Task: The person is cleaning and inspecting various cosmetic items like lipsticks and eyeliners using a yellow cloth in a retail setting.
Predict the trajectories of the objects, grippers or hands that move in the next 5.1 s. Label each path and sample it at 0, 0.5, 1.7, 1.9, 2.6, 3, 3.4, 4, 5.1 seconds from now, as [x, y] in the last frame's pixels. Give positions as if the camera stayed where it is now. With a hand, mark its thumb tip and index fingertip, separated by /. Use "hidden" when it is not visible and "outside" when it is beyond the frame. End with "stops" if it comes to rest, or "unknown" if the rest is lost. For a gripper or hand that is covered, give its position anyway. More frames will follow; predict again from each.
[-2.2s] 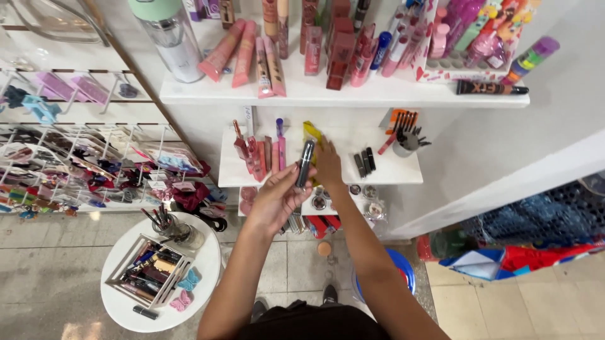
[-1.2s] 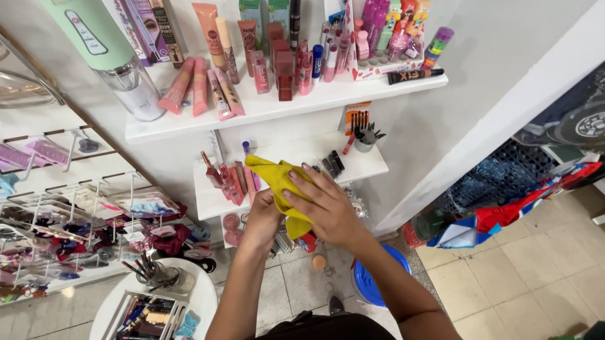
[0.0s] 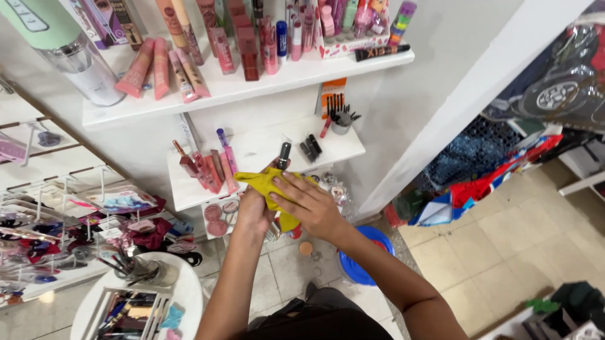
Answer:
yellow cloth: [274, 191] [304, 159] [284, 159] [298, 132] [314, 160] [340, 162] [324, 176] [343, 165] [333, 184]
black lipstick tube with silver band: [283, 159] [307, 141] [289, 132] [297, 156] [318, 154] [331, 153] [318, 145] [332, 156] [338, 146]
left hand: [270, 171]/[275, 163] [303, 158]/[303, 150] [282, 147]/[283, 143] [293, 144]/[295, 138] [303, 153]/[300, 139] [331, 169]/[327, 154] [322, 160]/[314, 146] [333, 170]/[328, 149] [334, 162]/[332, 142]
right hand: [285, 207]/[266, 198] [321, 169]/[303, 162] [301, 173]/[281, 162] [317, 148]/[296, 129] [316, 174]/[322, 145] [347, 142]/[349, 116] [327, 160]/[333, 137] [344, 157]/[356, 133] [344, 158]/[339, 142]

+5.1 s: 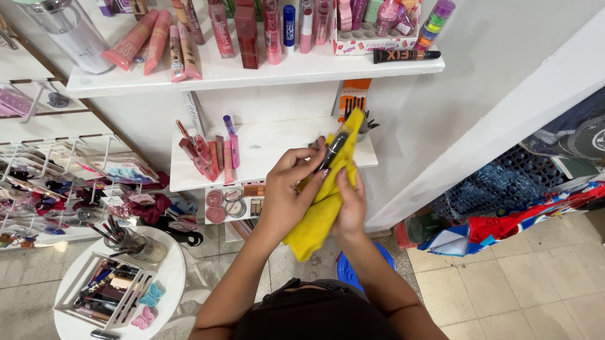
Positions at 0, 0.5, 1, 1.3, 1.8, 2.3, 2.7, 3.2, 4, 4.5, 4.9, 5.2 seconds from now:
yellow cloth: [326, 194] [360, 171] [328, 161] [345, 161] [320, 197] [326, 213] [326, 167] [321, 171] [320, 189] [331, 189] [318, 189] [308, 186]
black lipstick tube with silver band: [332, 153] [324, 161] [322, 161] [327, 157] [321, 142] [319, 138] [330, 144] [332, 145] [326, 153] [321, 171] [328, 150] [325, 150]
left hand: [325, 171]/[326, 148] [314, 179]/[318, 158] [312, 176]/[318, 154] [317, 183]/[318, 158] [312, 166]/[312, 146] [300, 161]/[303, 138] [312, 171]/[313, 152] [310, 178]/[309, 158] [307, 182]/[307, 162] [313, 192]/[313, 168] [312, 182]/[310, 159] [306, 177]/[306, 160]
right hand: [342, 168]/[341, 148] [379, 158]/[399, 141] [338, 181]/[323, 160] [356, 156]/[359, 132] [331, 170]/[342, 141] [319, 186]/[309, 172] [338, 175]/[317, 157] [334, 182]/[311, 164] [328, 185]/[304, 168] [356, 167]/[346, 139] [326, 186]/[309, 162] [321, 191]/[302, 171]

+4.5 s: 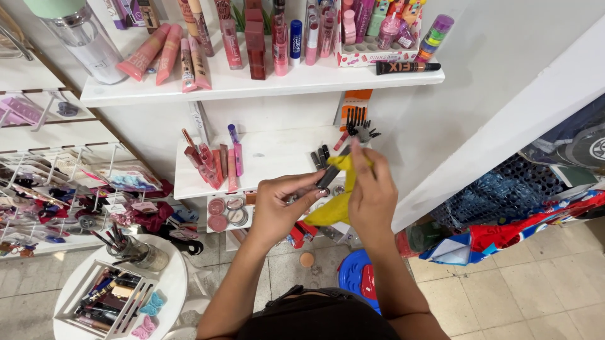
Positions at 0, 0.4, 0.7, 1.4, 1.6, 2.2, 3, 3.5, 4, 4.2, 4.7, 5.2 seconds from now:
yellow cloth: [338, 194] [325, 193] [315, 191] [341, 208] [334, 219] [341, 218] [333, 222] [333, 206] [328, 197] [340, 189] [333, 194] [333, 195]
black lipstick tube with silver band: [329, 176] [335, 154] [333, 155] [332, 162] [332, 159] [340, 166] [345, 165] [339, 157] [337, 158] [341, 161] [340, 158] [342, 156]
left hand: [321, 196]/[321, 172] [319, 186]/[319, 163] [314, 182]/[314, 165] [319, 185]/[317, 167] [320, 184]/[317, 164] [327, 190]/[326, 171] [332, 189]/[332, 169] [329, 184]/[334, 169] [322, 185]/[328, 174] [325, 189]/[330, 176] [322, 187]/[325, 172] [322, 186]/[322, 171]
right hand: [363, 172]/[353, 144] [333, 190]/[317, 167] [328, 195]/[309, 176] [350, 173]/[363, 138] [338, 181]/[343, 158] [339, 178]/[338, 159] [350, 177]/[339, 153] [336, 191]/[330, 172] [332, 191]/[323, 175] [344, 183]/[335, 168] [337, 188]/[327, 172] [338, 189]/[330, 171]

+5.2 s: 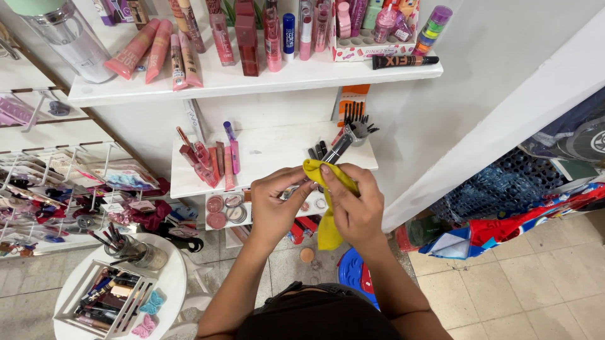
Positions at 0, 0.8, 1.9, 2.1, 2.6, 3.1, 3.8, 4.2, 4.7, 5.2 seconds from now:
yellow cloth: [327, 192] [341, 227] [330, 220] [326, 206] [279, 156] [265, 155] [271, 157] stops
black lipstick tube with silver band: [337, 151] [336, 159] [326, 143] [304, 137] [247, 132] [182, 162] [12, 320] outside outside outside
left hand: [316, 182]/[316, 167] [325, 185]/[323, 167] [318, 167]/[315, 150] [300, 159]/[294, 143] [253, 154]/[240, 142] [193, 184]/[174, 176] outside outside outside outside
right hand: [333, 185]/[324, 168] [344, 174]/[340, 156] [330, 167]/[325, 154] [320, 157]/[316, 147] [272, 119]/[276, 113] [244, 131]/[244, 119] [0, 321]/outside outside outside outside

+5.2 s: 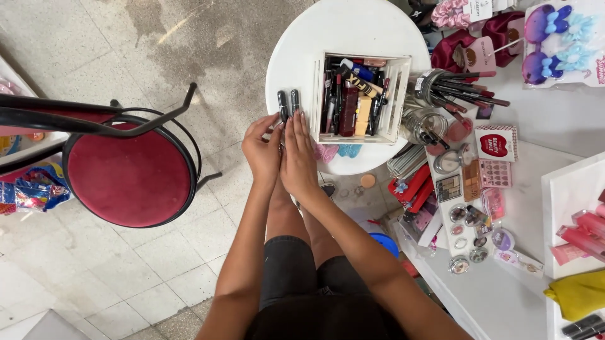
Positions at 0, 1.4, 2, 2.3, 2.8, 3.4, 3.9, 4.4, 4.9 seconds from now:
yellow cloth: [579, 293] [579, 293] [579, 293] [579, 293] [579, 293] [579, 293] [579, 293] outside outside
black lipstick tube with silver band: [283, 106] [280, 127] stops
black lipstick tube with silver band: [591, 333] [591, 333] [591, 333] [591, 333] outside outside outside outside outside
left hand: [283, 125]/[278, 114] outside outside outside outside outside outside outside outside
right hand: [287, 147]/[287, 119] outside outside outside outside outside outside outside outside

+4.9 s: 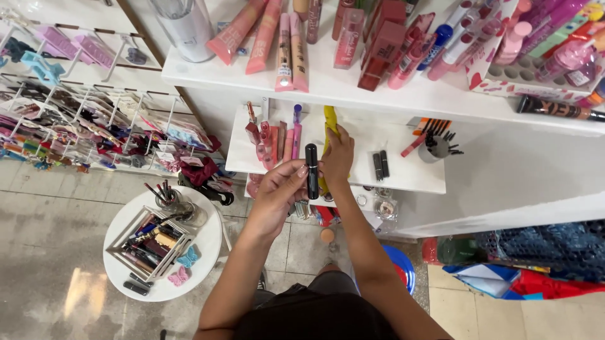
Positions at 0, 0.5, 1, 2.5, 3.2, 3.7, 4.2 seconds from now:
yellow cloth: [329, 137] [296, 204] [257, 214] [261, 263] [297, 264] [284, 282] [289, 278]
black lipstick tube with silver band: [312, 171] [277, 186] [261, 225] [269, 228] [287, 239] [293, 240] [289, 225]
left hand: [301, 170]/[313, 165] [271, 174]/[282, 152] [261, 208]/[277, 203] [256, 237]/[262, 217] [261, 265]/[265, 246] [266, 235]/[277, 230] [258, 235]/[265, 223]
right hand: [332, 142]/[329, 129] [302, 206]/[301, 191] [263, 253]/[249, 233] [261, 252]/[266, 232] [315, 234]/[335, 221] [269, 263]/[301, 226] [305, 252]/[325, 208]

